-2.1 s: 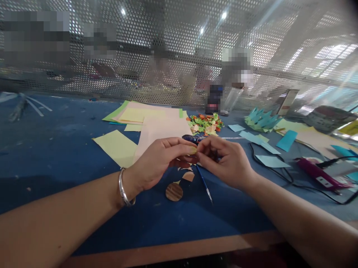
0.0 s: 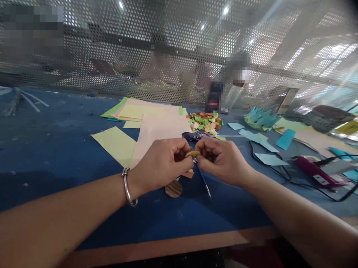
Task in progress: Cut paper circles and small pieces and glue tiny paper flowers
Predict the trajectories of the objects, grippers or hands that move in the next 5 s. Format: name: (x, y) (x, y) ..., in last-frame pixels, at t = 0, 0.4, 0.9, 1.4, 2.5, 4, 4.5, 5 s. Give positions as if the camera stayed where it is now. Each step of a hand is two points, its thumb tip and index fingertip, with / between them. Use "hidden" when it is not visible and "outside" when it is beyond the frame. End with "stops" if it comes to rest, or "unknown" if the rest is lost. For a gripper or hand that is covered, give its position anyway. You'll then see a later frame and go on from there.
left hand: (193, 160)/(189, 163) (191, 158)/(188, 161) (189, 152)/(186, 155) (192, 163)/(192, 165) (196, 149)/(197, 156) (192, 156)/(196, 154) (197, 153)/(196, 160) (195, 152)/(196, 161)
right hand: (198, 159)/(197, 159) (200, 158)/(199, 157) (204, 153)/(205, 153) (199, 163)/(199, 162) (194, 152)/(194, 154) (194, 153)/(194, 152) (193, 148)/(196, 149) (192, 149)/(197, 150)

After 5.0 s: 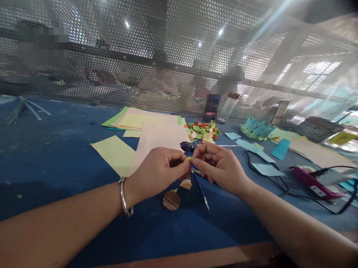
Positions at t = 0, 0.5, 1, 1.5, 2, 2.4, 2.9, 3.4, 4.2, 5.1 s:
small folded yellow paper petal: (189, 159) (186, 160) (191, 157) (192, 157) (192, 156) (191, 158) (189, 158) (190, 160) (193, 161) (196, 158)
small folded peach paper petal: (186, 184) (186, 184) (186, 184) (186, 184) (186, 184) (186, 184) (186, 184) (186, 184) (186, 184) (185, 169)
left hand: (193, 164)/(194, 173) (189, 164)/(185, 173) (194, 157)/(193, 162) (195, 155)/(193, 158) (193, 154)/(191, 159) (195, 157)/(191, 160) (197, 163)/(196, 168) (196, 163)/(196, 172) (202, 167)/(203, 176) (189, 171)/(191, 172)
right hand: (190, 161)/(195, 162) (190, 161)/(192, 161) (192, 160)/(195, 161) (194, 158)/(196, 159) (193, 159)/(194, 158) (192, 160)/(193, 160) (193, 159)/(196, 161) (193, 160)/(195, 162) (196, 160)/(198, 163) (199, 157)/(201, 159)

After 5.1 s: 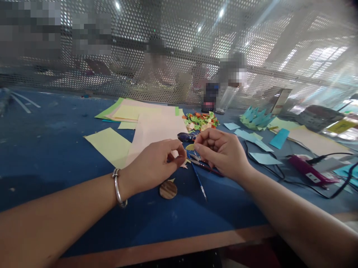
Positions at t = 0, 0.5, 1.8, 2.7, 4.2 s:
small folded yellow paper petal: (191, 147) (190, 148) (185, 149) (185, 154) (187, 151)
small folded peach paper petal: (180, 159) (185, 145) (185, 145) (186, 151) (188, 144)
left hand: (184, 161)/(186, 162) (190, 154)/(183, 153) (187, 150)/(182, 149) (188, 146)/(190, 148) (189, 146)/(187, 149)
right hand: (194, 146)/(196, 148) (193, 148)/(195, 150) (189, 151)/(189, 150) (192, 154)/(193, 155) (192, 147)/(192, 149)

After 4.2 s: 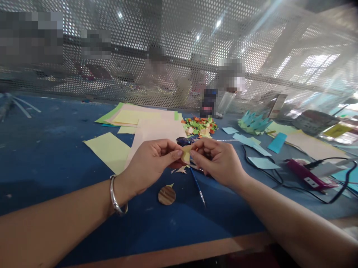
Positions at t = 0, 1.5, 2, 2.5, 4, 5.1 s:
small folded yellow paper petal: (186, 157) (181, 152) (184, 153) (182, 152) (157, 135) (161, 130)
small folded peach paper petal: (186, 150) (180, 150) (183, 150) (181, 148) (157, 131) (161, 125)
dark blue hot glue gun: (189, 141) (189, 141) (189, 141) (189, 141) (204, 123) (231, 106)
left hand: (187, 152)/(186, 155) (179, 151)/(172, 148) (184, 150)/(183, 141) (184, 150)/(179, 142) (163, 133)/(158, 128) (162, 129)/(161, 122)
right hand: (190, 153)/(190, 155) (188, 152)/(184, 156) (195, 144)/(196, 152) (190, 152)/(188, 154) (212, 130)/(216, 128) (217, 121)/(217, 122)

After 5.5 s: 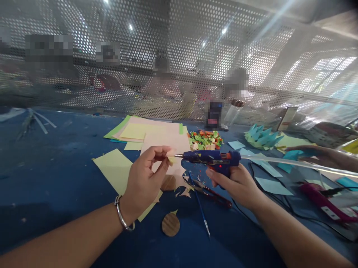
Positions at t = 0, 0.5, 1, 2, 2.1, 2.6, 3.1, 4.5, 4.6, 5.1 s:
small folded yellow paper petal: (171, 159) (172, 162) (172, 161) (174, 163) (176, 166) (182, 177) (185, 185) hidden hidden hidden
small folded peach paper petal: (171, 154) (172, 156) (172, 156) (174, 158) (177, 161) (183, 172) (185, 182) (190, 184) stops
dark blue hot glue gun: (213, 158) (211, 160) (211, 160) (211, 149) (210, 153) (198, 162) stops
left hand: (170, 159)/(172, 151) (170, 161)/(172, 152) (170, 161)/(171, 153) (176, 162)/(173, 155) (178, 165)/(176, 160) (186, 175)/(183, 172) (190, 184)/(189, 177) (195, 189)/(191, 180) (195, 189)/(190, 180) (194, 189)/(188, 181)
right hand: (207, 170)/(215, 186) (206, 171)/(214, 185) (206, 170)/(215, 183) (206, 159)/(215, 171) (207, 160)/(214, 170) (204, 166)/(207, 166) (193, 187)/(189, 184) (195, 186)/(192, 188) (195, 186)/(194, 189) (195, 186)/(197, 191)

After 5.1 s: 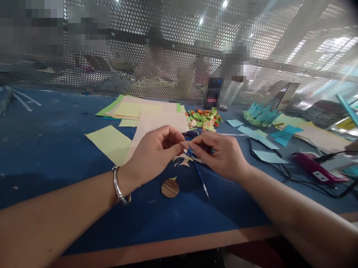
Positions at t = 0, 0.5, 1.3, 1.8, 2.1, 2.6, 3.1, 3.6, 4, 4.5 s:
small folded yellow paper petal: hidden hidden (186, 147) (186, 138) (188, 139) stops
left hand: (190, 148)/(184, 143) (187, 143)/(183, 143) (188, 140)/(188, 146) (190, 141)/(185, 141) (189, 140)/(185, 139) (191, 141)/(187, 140) (192, 145)/(188, 141) (190, 140)/(187, 140) (193, 146)/(189, 141) (192, 148)/(189, 141)

